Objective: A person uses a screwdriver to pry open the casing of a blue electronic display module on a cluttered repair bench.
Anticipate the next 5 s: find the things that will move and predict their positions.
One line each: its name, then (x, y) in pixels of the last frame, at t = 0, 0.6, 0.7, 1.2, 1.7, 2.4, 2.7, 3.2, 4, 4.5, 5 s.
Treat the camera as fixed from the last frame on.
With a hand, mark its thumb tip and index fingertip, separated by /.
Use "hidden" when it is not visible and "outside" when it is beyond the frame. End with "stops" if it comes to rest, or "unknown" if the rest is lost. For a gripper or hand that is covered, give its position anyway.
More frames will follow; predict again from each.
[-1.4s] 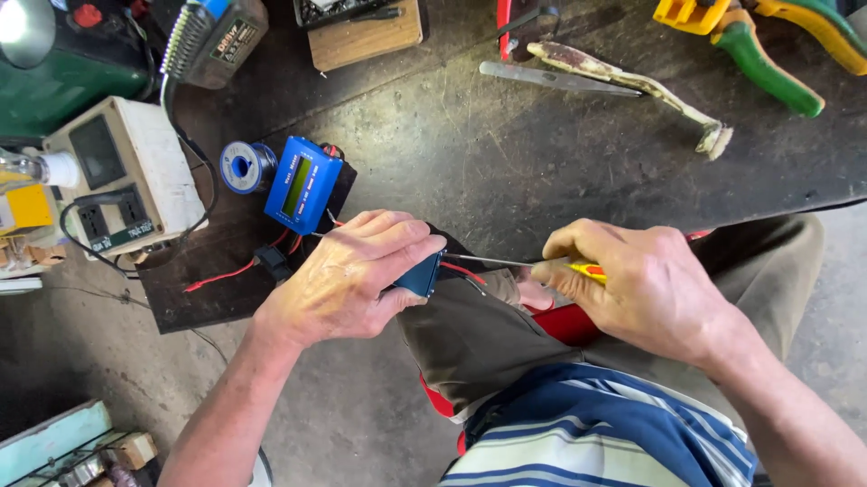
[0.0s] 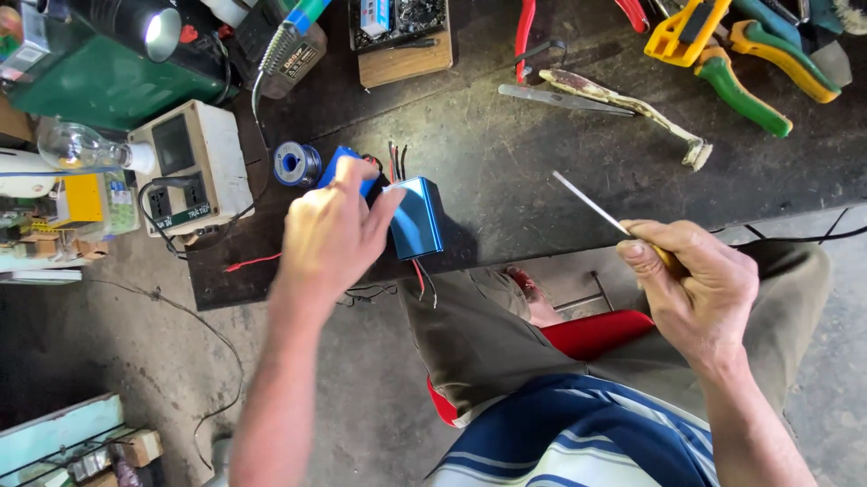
yellow-handled screwdriver: (629, 233) (557, 174) (558, 171) (565, 161) (532, 155) (575, 168) (576, 174) (616, 160) (618, 213) (601, 210) (611, 225)
blue metal box with wires: (415, 218) (436, 246) (438, 248) (441, 243) (440, 243) (429, 247) stops
blue meter with LCD display: (341, 168) (341, 168) (341, 168) (341, 168) (341, 168) (341, 168) (322, 205) (307, 221) hidden hidden (301, 231)
left hand: (402, 191)/(370, 173) (447, 278)/(455, 227) (451, 281)/(457, 223) (460, 270)/(448, 219) (453, 267)/(443, 221) (375, 168)/(347, 138) (341, 216)/(310, 169) (318, 223)/(306, 187) (331, 172)/(341, 194) (355, 187)/(349, 190) (348, 179)/(350, 193)
right hand: (624, 245)/(630, 233) (557, 171)/(562, 174) (556, 168)/(566, 170) (553, 157)/(567, 148) (505, 159)/(520, 151) (600, 182)/(606, 164) (599, 183)/(609, 169) (640, 176)/(652, 161) (647, 229)/(661, 218) (630, 225)/(641, 214) (650, 242)/(674, 219)

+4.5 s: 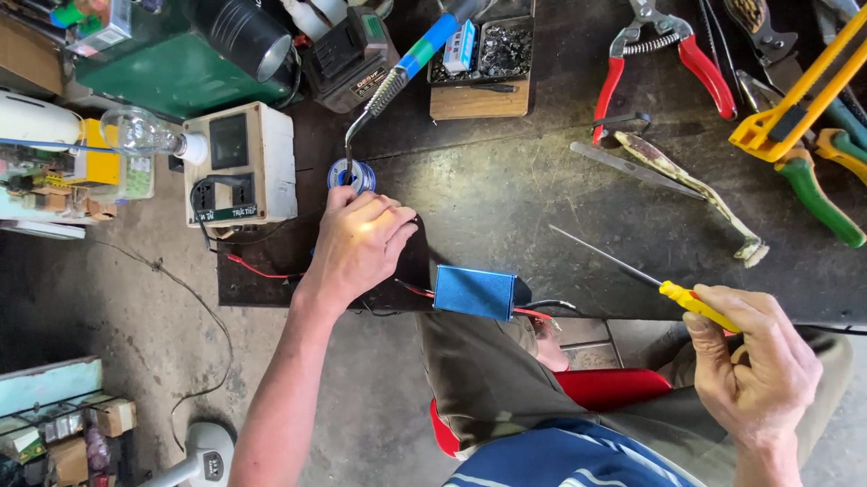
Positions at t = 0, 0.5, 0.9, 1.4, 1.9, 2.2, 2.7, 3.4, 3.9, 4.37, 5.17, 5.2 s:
yellow-handled screwdriver: (664, 287) (670, 302) (637, 342) (640, 352) (642, 351) (639, 351) (646, 337) (650, 322) (647, 320) (642, 316) (627, 317) (626, 317)
tiny screw: hidden hidden (513, 320) (515, 327) (509, 324) (508, 317) (518, 311) (529, 288) (538, 283) (533, 281) (523, 283) (522, 284)
left hand: (413, 219)/(408, 223) (408, 210)/(408, 226) (507, 319)/(494, 322) (516, 334)/(498, 324) (513, 330)/(495, 314) (514, 324)/(495, 307) (526, 319)/(509, 303) (508, 333)/(511, 263) (523, 326)/(518, 268) (523, 325)/(518, 272) stops
right hand: (693, 308)/(707, 300) (711, 328)/(739, 310) (688, 364)/(692, 341) (693, 374)/(695, 352) (694, 372)/(694, 352) (688, 373)/(691, 355) (684, 369)/(705, 340) (686, 345)/(694, 325) (685, 342)/(691, 325) (677, 340)/(683, 322) (680, 331)/(664, 321) (679, 335)/(665, 318)

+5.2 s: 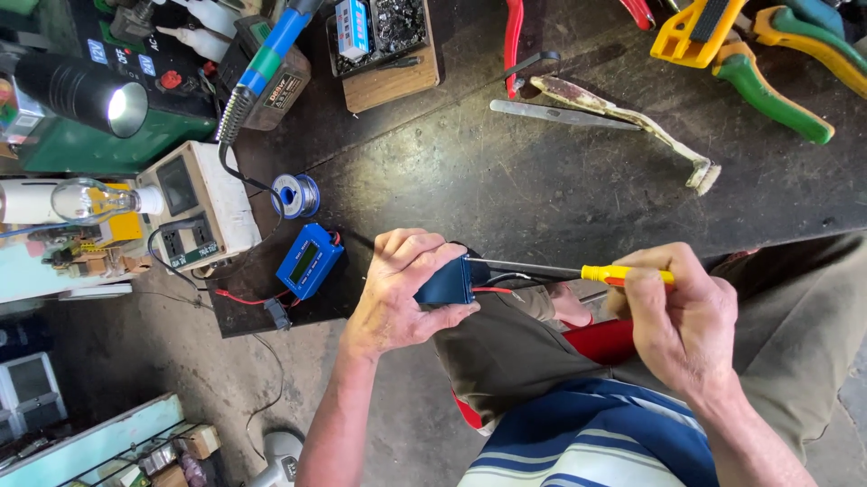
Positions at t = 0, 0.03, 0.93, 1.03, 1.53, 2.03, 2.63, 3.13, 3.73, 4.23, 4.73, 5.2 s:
yellow-handled screwdriver: (584, 272) (583, 272) (587, 287) (587, 288) (606, 283) (597, 283) (593, 286) (595, 285) (590, 278) (711, 292) (694, 309) (683, 299)
blue metal box with wires: (439, 281) (439, 282) (437, 292) (436, 293) (436, 299) (432, 295) (434, 291) (433, 290) (431, 293) (437, 262) stops
left hand: (476, 306)/(461, 253) (475, 307)/(462, 254) (471, 312)/(465, 266) (472, 315)/(464, 267) (460, 316)/(462, 276) (456, 310)/(458, 272) (464, 314)/(458, 270) (462, 314)/(458, 267) (465, 322)/(461, 271) (357, 168)/(364, 160) (353, 121)/(357, 118) (350, 121)/(345, 107)
right hand: (638, 276)/(624, 267) (639, 281)/(624, 264) (618, 283)/(626, 296) (636, 284)/(627, 300) (626, 275)/(640, 292) (615, 291)/(631, 275) (621, 300)/(636, 283) (649, 298)/(641, 281) (627, 262)/(627, 316) (773, 304)/(738, 327) (736, 335)/(715, 317) (723, 322)/(701, 306)

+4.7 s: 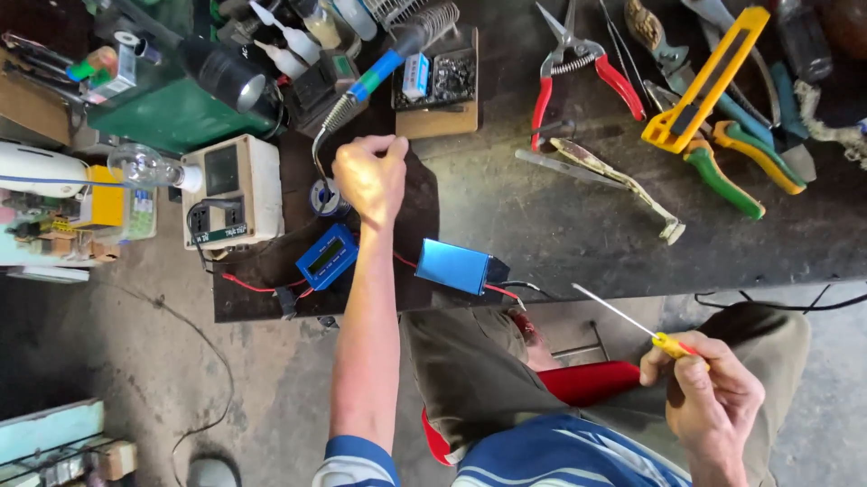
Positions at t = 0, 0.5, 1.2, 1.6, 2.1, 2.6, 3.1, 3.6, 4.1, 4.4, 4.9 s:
yellow-handled screwdriver: (656, 338) (647, 330) (653, 325) (668, 330) (648, 353) (583, 368) (572, 369) (567, 371) (581, 358) (587, 340) (585, 331)
tiny screw: hidden hidden hidden hidden hidden (466, 319) (471, 323) (474, 321) (482, 309) (488, 300) (484, 293)
left hand: (399, 143)/(402, 142) (398, 142)/(395, 131) (394, 131)/(401, 126) (396, 136)/(402, 142) (407, 255)/(410, 262) (458, 332)/(457, 315) (465, 330)/(465, 308) (469, 330)/(462, 307) (486, 331)/(474, 300) (473, 320)/(462, 300) (478, 288)/(470, 288)
right hand: (686, 361)/(671, 348) (678, 350)/(661, 338) (680, 340)/(668, 330) (696, 343)/(679, 334) (668, 372)/(662, 347) (602, 389)/(607, 366) (589, 391)/(601, 370) (586, 392)/(598, 373) (598, 380)/(606, 355) (607, 362)/(613, 339) (606, 355)/(612, 329)

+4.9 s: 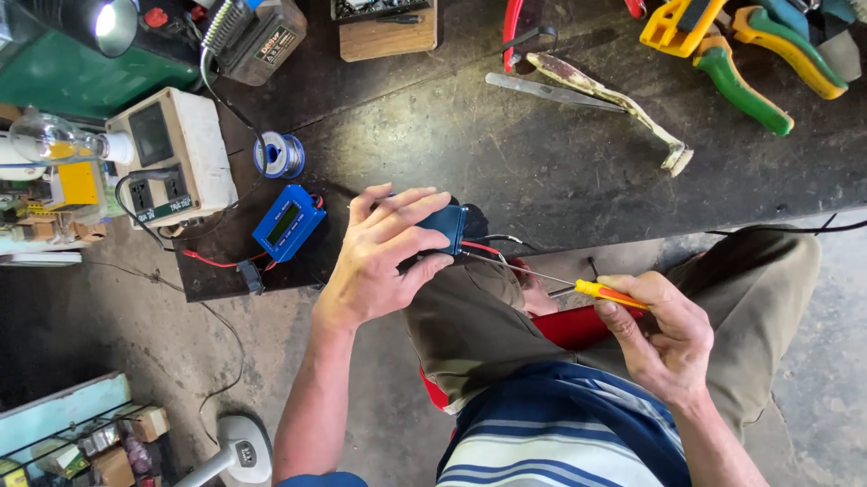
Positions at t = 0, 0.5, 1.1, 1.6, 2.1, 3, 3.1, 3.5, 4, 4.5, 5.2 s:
right hand: (601, 310)/(607, 281) (592, 308)/(599, 278) (594, 304)/(599, 278) (590, 304)/(600, 268) (591, 289)/(594, 269) (591, 300)/(607, 292) (581, 295)/(597, 297) (602, 299)/(620, 283) (599, 304)/(615, 294) (604, 289)/(609, 273) (599, 287)/(593, 272)

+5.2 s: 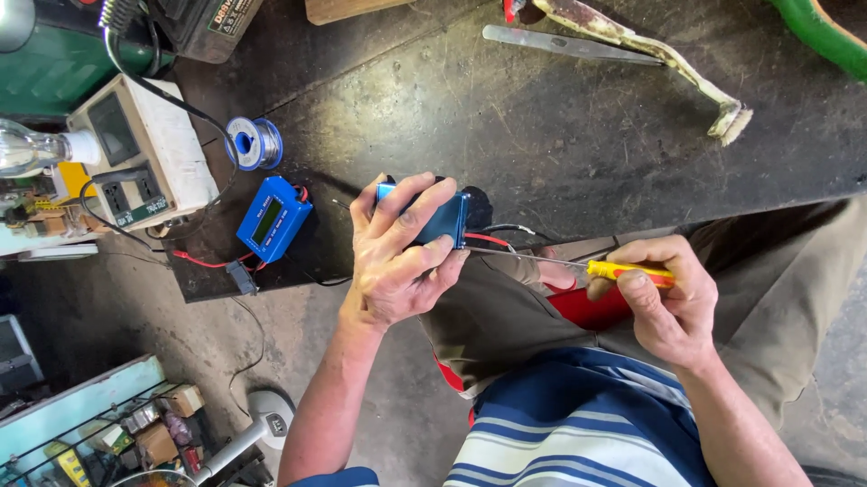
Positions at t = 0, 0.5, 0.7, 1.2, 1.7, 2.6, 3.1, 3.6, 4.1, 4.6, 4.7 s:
yellow-handled screwdriver: (589, 268) (593, 263) (596, 266) (671, 236) (655, 199) (639, 207) (617, 274) (583, 269) (582, 264) (581, 271) (579, 271)
blue metal box with wires: (427, 216) (430, 217) (429, 218) (426, 236) (422, 245) (415, 223) (413, 226) (413, 230) stops
left hand: (466, 249)/(445, 254) (465, 246)/(452, 252) (467, 272)/(453, 244) (452, 265)/(446, 245) (433, 261)/(432, 228) (452, 238)/(423, 199) (447, 238)/(418, 213) (444, 254)/(421, 217) (441, 260)/(421, 218) (434, 263)/(423, 221) (435, 264)/(421, 220)
right hand: (628, 280)/(620, 260) (640, 256)/(630, 265) (615, 288)/(635, 261) (709, 251)/(703, 240) (654, 219)/(655, 221) (650, 234)/(643, 226) (659, 289)/(655, 269) (621, 277)/(610, 263) (609, 263)/(603, 265) (602, 295)/(595, 262) (597, 289)/(591, 264)

